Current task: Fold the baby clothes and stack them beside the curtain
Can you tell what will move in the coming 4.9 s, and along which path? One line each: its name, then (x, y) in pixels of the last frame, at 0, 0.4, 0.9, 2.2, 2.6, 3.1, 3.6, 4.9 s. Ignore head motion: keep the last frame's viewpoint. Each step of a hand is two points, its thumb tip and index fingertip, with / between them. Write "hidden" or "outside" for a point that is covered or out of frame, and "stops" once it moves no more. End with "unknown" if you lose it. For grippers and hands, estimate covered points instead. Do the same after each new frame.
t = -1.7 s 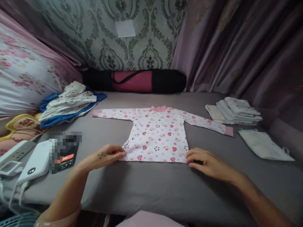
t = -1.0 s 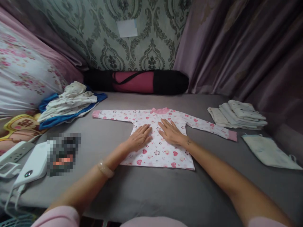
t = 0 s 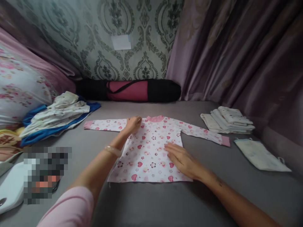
left hand: (139, 122)/(141, 123) (144, 118)/(144, 119) (142, 118)/(144, 118) (181, 133)/(181, 133) (181, 128)/(177, 123) (183, 131)/(177, 122) (185, 133)/(177, 122) (195, 124)/(197, 124)
right hand: (169, 157)/(162, 152) (168, 165)/(163, 151) (168, 166)/(163, 151) (181, 121)/(180, 121) (183, 121)/(189, 125) (217, 136)/(215, 134) (223, 127)/(228, 126) (224, 124)/(225, 121)

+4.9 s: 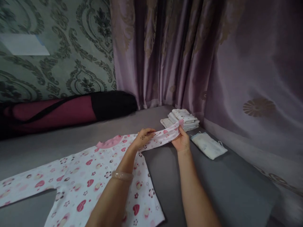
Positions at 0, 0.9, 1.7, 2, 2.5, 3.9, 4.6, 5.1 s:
left hand: (155, 134)/(157, 133) (154, 131)/(153, 135) (151, 130)/(153, 132) (152, 132)/(152, 133) (151, 131)/(151, 134) (146, 132)/(148, 135) (147, 135)/(145, 137) (146, 130)/(145, 135)
right hand: (178, 127)/(178, 124) (172, 130)/(176, 127) (173, 128)/(174, 125) (176, 127)/(178, 126) stops

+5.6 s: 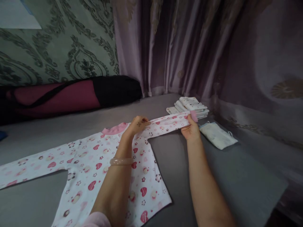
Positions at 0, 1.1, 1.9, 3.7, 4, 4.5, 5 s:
white and pink patterned baby shirt: (111, 170) (112, 171) (116, 172) (122, 173) (120, 175) (119, 173) (118, 175)
left hand: (151, 123)/(149, 124) (142, 117)/(146, 115) (151, 134)/(144, 125) (86, 141)/(86, 131) (84, 146)/(90, 136) (89, 144)/(92, 135) unknown
right hand: (187, 115)/(187, 114) (183, 120)/(185, 119) (186, 112)/(187, 110) (132, 125)/(130, 121) (122, 135)/(126, 124) (133, 121)/(134, 116) (109, 146)/(112, 133)

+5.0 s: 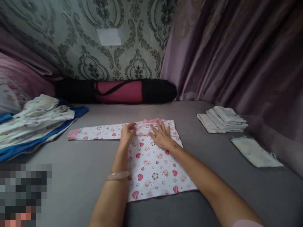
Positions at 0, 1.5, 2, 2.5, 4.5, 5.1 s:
white and pink patterned baby shirt: (152, 158) (153, 154) (155, 153) (153, 150) (151, 156) (150, 155)
right hand: (149, 133)/(150, 125) (180, 176)/(174, 160) (209, 212)/(196, 196) (156, 155)/(148, 155) (124, 131)/(128, 123) (134, 122)/(131, 118)

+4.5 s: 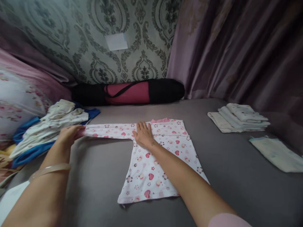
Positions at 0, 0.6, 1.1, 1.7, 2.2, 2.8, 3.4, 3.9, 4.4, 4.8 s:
white and pink patterned baby shirt: (161, 156) (160, 155) (168, 158) (165, 155) (162, 158) (163, 157) (163, 154) (161, 156) stops
left hand: (86, 127)/(83, 128) (108, 99)/(107, 100) (170, 115)/(168, 116) (141, 130)/(142, 123) (146, 129)/(147, 123) (151, 129)/(146, 124) (148, 129)/(148, 125) (133, 125)/(134, 124) (156, 130)/(157, 124) (154, 130)/(156, 124)
right hand: (133, 131)/(137, 124) (143, 123)/(140, 118) (182, 118)/(171, 124) (179, 127)/(178, 128) (166, 129)/(164, 123) (170, 134)/(170, 125) (181, 133)/(181, 125) (187, 124)/(183, 125) (166, 130)/(164, 122) (171, 128)/(167, 121)

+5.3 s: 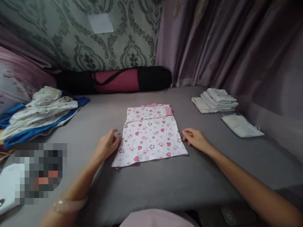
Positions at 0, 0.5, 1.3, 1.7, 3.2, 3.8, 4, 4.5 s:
white and pink patterned baby shirt: (150, 134) (151, 133) (150, 127) (147, 119) (150, 113) stops
left hand: (121, 136)/(120, 131) (125, 157)/(123, 145) (114, 144)/(116, 140) (111, 118)/(112, 118) (129, 118)/(125, 122) (129, 122)/(127, 124) (127, 123)/(126, 126) (127, 113)/(130, 113)
right hand: (183, 131)/(181, 133) (183, 147)/(180, 147) (187, 136)/(183, 135) (181, 116)/(179, 116) (174, 101)/(170, 106) (172, 120)/(173, 123) (171, 119)/(174, 123) (166, 109)/(164, 109)

